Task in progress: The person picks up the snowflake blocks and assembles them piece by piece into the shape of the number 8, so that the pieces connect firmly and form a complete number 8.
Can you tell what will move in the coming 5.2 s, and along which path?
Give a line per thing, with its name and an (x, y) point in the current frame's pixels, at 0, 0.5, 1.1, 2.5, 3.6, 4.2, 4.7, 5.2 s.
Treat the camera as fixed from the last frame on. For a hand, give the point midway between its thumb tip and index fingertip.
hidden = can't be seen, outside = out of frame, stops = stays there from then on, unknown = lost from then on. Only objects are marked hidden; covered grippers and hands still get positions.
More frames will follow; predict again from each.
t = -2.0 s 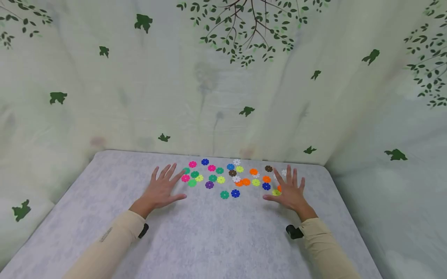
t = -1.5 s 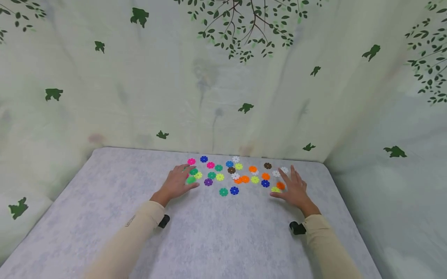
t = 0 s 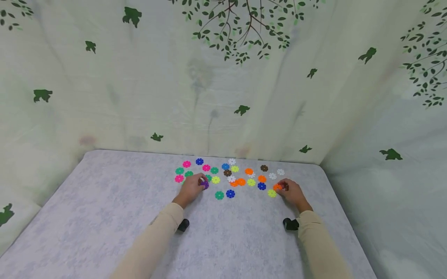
purple snowflake block: (205, 184) (207, 186) (205, 187) (207, 187) (209, 194) (208, 198) (205, 201) (205, 202)
orange snowflake block: (277, 187) (278, 187) (276, 187) (214, 181) (213, 187) (213, 190) (210, 193) (208, 194)
left hand: (200, 184) (201, 184) (200, 185) (201, 184) (204, 187) (208, 190) (204, 193) (203, 194)
right hand: (271, 188) (271, 188) (270, 186) (208, 179) (208, 184) (208, 188) (221, 189) (223, 193)

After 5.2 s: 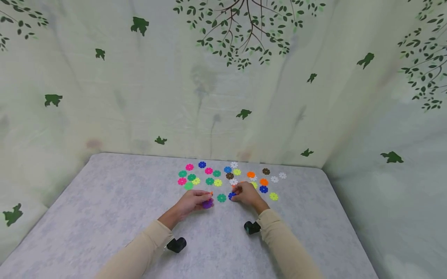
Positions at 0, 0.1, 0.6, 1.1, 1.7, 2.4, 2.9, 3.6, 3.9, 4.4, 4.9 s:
dark blue snowflake block: (232, 196) (232, 196) (232, 195) (218, 186) (215, 188) (215, 190) (212, 194) stops
green snowflake block: (221, 198) (221, 198) (221, 198) (221, 198) (221, 198) (221, 198) (221, 198) (221, 194) (217, 189) stops
right hand: (225, 196) (225, 196) (225, 193) (212, 182) (209, 184) (209, 186) (212, 189) (214, 194) (212, 189) (212, 187) (207, 184)

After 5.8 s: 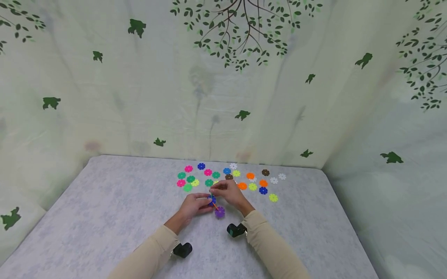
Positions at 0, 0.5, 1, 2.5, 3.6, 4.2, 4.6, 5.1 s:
dark blue snowflake block: (212, 200) (211, 206) (210, 204) (209, 204) (208, 206) (208, 206) stops
green snowflake block: (211, 194) (210, 197) (209, 197) (208, 196) (207, 198) (207, 199) (209, 199) (206, 202)
yellow snowflake block: (273, 198) (273, 198) (273, 198) (208, 188) (206, 191) (206, 192) (208, 191) (206, 195)
right hand: (204, 189) (208, 188) (260, 190) (201, 184) (201, 188) (200, 189) (203, 188) (236, 183)

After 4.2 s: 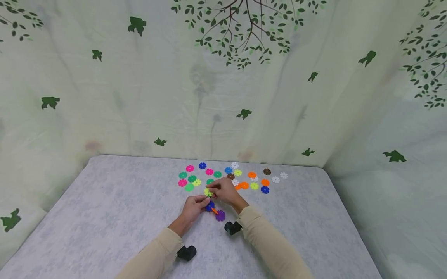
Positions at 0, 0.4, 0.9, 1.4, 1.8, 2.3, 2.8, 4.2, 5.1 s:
purple snowflake block: (220, 215) (221, 217) (220, 219) (227, 206) (226, 208) (227, 208) (227, 207) (226, 208) (230, 210)
orange snowflake block: (214, 211) (216, 212) (214, 214) (221, 206) (220, 208) (221, 208) (220, 208) (219, 207) (224, 210)
dark blue snowflake block: (265, 189) (265, 189) (264, 189) (264, 189) (241, 187) (207, 186) (206, 188) (204, 189) (208, 191)
right hand: (201, 189) (205, 188) (238, 183) (259, 189) (236, 185) (200, 182) (198, 183) (196, 185) (201, 184)

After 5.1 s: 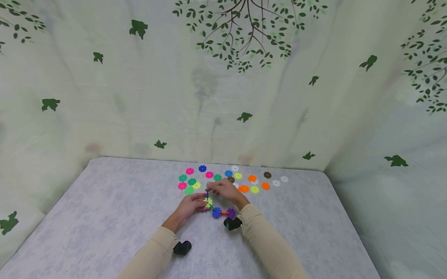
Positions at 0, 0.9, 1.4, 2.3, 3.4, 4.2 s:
purple snowflake block: (230, 213) (230, 211) (231, 214) (233, 210) (231, 213) (239, 206)
orange snowflake block: (224, 213) (225, 211) (224, 215) (226, 212) (225, 215) (234, 210)
dark blue snowflake block: (217, 212) (218, 210) (217, 215) (218, 212) (218, 214) (227, 213)
green snowflake block: (212, 208) (213, 207) (212, 211) (213, 209) (212, 210) (221, 212)
yellow snowflake block: (208, 202) (208, 202) (208, 206) (208, 204) (208, 205) (214, 209)
dark blue snowflake block: (207, 195) (208, 195) (208, 198) (207, 196) (207, 198) (211, 203)
orange snowflake block: (244, 188) (243, 188) (243, 188) (210, 187) (207, 192) (208, 197)
right hand: (201, 187) (224, 180) (237, 188) (203, 183) (201, 188) (226, 183)

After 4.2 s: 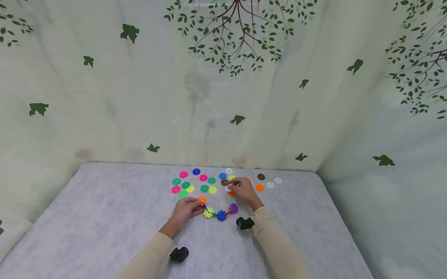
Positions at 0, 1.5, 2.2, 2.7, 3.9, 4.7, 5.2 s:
orange snowflake block: (202, 200) (202, 201) (201, 201) (202, 203) (202, 209) stops
white snowflake block: (228, 189) hidden hidden hidden (228, 189) (216, 189) (207, 191)
right hand: (220, 186) (198, 188) (196, 191) (197, 193) (223, 190) (210, 186) (201, 188)

